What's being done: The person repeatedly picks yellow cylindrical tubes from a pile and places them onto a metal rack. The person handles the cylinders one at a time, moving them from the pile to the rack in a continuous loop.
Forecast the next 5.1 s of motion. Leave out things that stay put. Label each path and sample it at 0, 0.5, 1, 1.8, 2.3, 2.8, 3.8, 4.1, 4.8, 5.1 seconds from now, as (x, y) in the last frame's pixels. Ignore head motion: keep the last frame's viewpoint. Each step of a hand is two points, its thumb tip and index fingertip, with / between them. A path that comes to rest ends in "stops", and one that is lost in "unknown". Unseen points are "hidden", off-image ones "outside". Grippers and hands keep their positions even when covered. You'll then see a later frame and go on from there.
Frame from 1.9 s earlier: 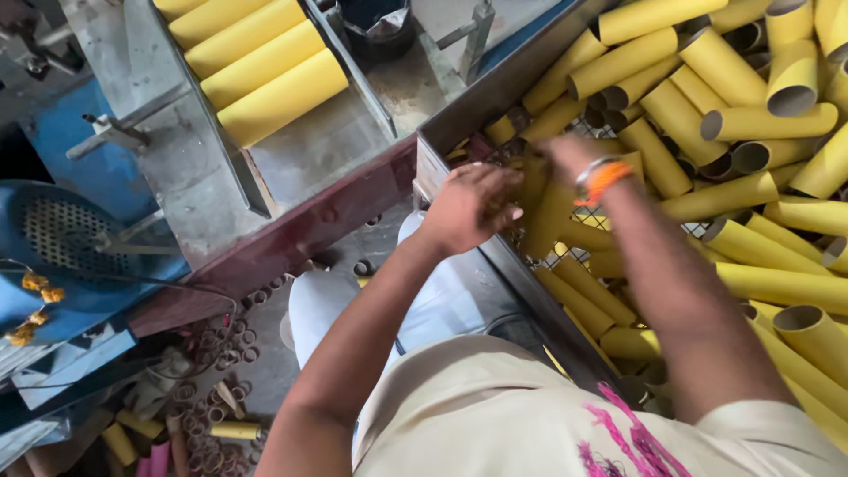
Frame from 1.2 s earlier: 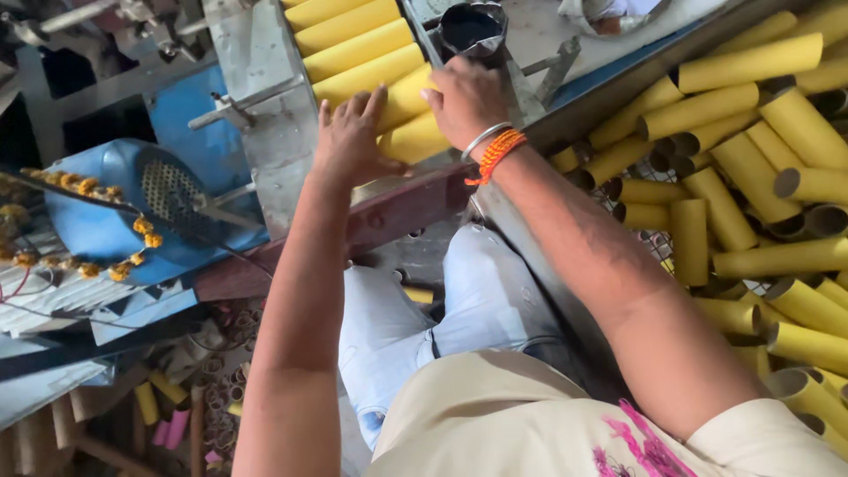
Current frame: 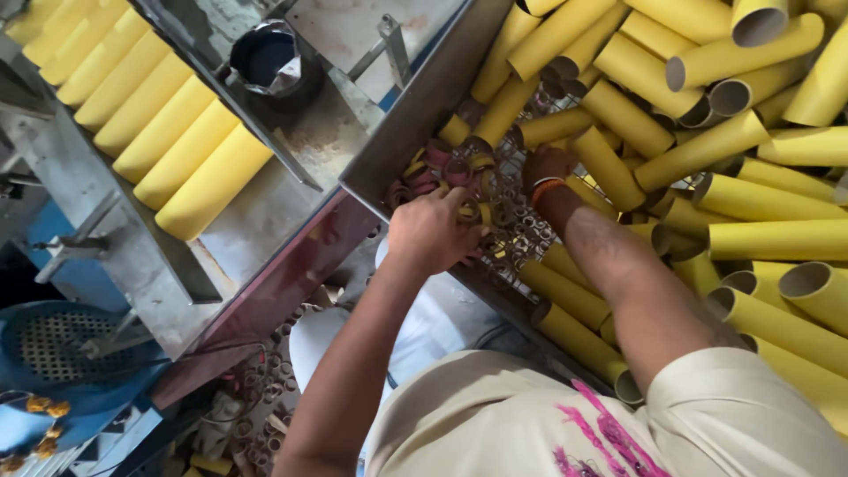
pair of yellow tubes: (556, 139) (416, 177) (154, 245) (201, 190) stops
yellow cardboard tube: hidden hidden hidden (646, 95) (646, 95) (646, 91) (561, 148) (349, 179) (173, 153) (173, 153)
pair of yellow tubes: hidden hidden hidden hidden hidden hidden (482, 89) (482, 89) (482, 89) (510, 62)
left hand: (483, 232)/(466, 190) (475, 214)/(423, 130) (321, 223)/(198, 135) (423, 223)/(437, 159) (460, 218)/(449, 200) (455, 204)/(437, 187) (479, 197)/(453, 139) (430, 179)/(378, 101) (408, 181)/(396, 146) (465, 183)/(454, 163)
right hand: (535, 163)/(540, 162) (558, 96)/(569, 81) (263, 141)/(281, 126) outside (465, 157)/(472, 154) (579, 81)/(603, 55) (596, 129)/(593, 122) (452, 144)/(436, 125) (525, 155)/(547, 111) (542, 80)/(568, 48)

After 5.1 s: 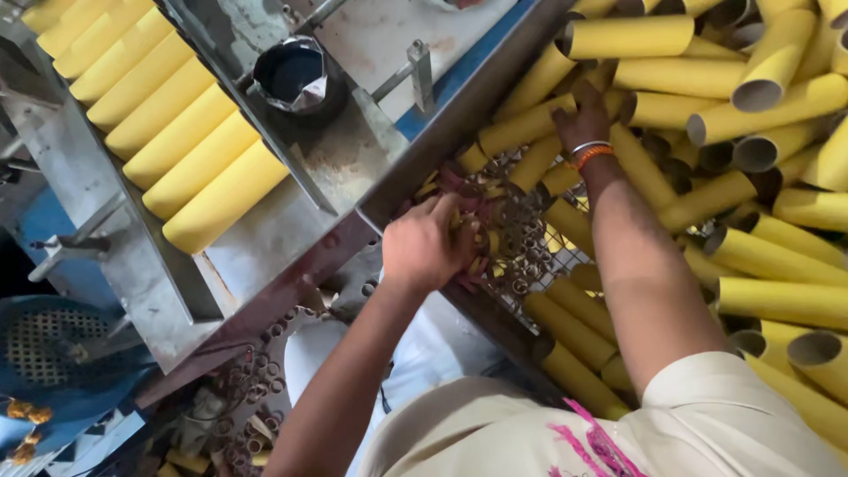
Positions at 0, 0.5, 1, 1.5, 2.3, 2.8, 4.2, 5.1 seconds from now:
pair of yellow tubes: (527, 113) (513, 109) (296, 390) (86, 327) (158, 228) stops
pair of yellow tubes: hidden hidden hidden hidden (532, 256) (525, 247) (161, 227) (161, 227)
yellow cardboard tube: hidden hidden hidden hidden hidden hidden (577, 171) (477, 262)
left hand: (474, 225)/(463, 204) (471, 229)/(459, 214) (420, 230)/(406, 187) (277, 247)/(191, 175) (463, 258)/(450, 233) (458, 253)/(445, 214) (482, 280)/(478, 235) (471, 286)/(447, 215)
right hand: (554, 109)/(583, 79) (554, 58)/(549, 39) (552, 133)/(547, 103) (246, 180)/(232, 176) (518, 226)/(504, 200) (542, 196)/(534, 185) (578, 236)/(578, 215) (513, 296)/(504, 217)

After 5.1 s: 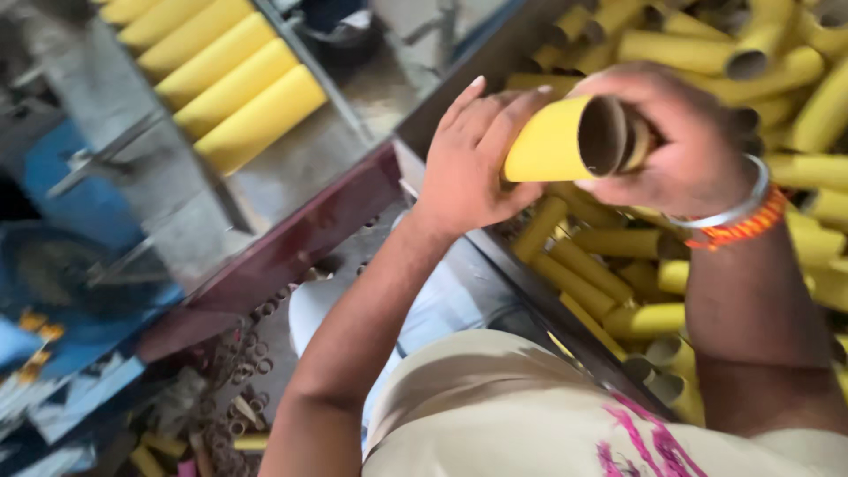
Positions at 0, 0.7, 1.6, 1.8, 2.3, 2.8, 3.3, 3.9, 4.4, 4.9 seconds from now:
yellow cardboard tube: (563, 139) (269, 106) stops
yellow cardboard tube: (612, 139) (468, 169) (273, 126) stops
pair of yellow tubes: hidden hidden (631, 175) (631, 175) (609, 174) (597, 168) (545, 66) (288, 128) (298, 126) (238, 102)
left hand: (538, 183)/(543, 92) (411, 185)/(369, 124) (469, 181)/(465, 129) (521, 218)/(529, 163) (522, 215)/(522, 176) (523, 211)/(524, 175) (497, 191)/(454, 111) (343, 173)/(269, 67) (342, 160)/(287, 80) (509, 202)/(507, 166)
right hand: (587, 180)/(598, 94) (522, 103)/(535, 82) (651, 201)/(673, 170) (709, 213)/(733, 188) (630, 190)/(671, 158) (624, 171)/(626, 163) (621, 51)/(623, 50) (322, 104)/(332, 102) (568, 103)/(564, 97) (535, 213)/(546, 193)

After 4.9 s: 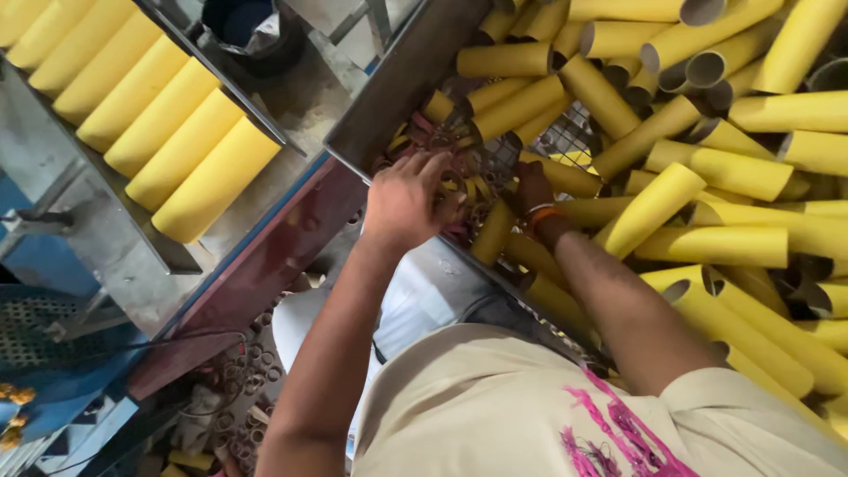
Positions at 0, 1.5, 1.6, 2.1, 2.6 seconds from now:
pair of yellow tubes: (567, 192) (206, 170) (140, 226) (96, 254) (144, 198)
left hand: (460, 197)/(450, 160) outside outside outside/(359, 476) (470, 468)/(504, 438)
right hand: (505, 190)/(513, 168) (392, 28)/outside (343, 59)/(332, 23) (240, 110)/(234, 98) (553, 111)/(554, 103)

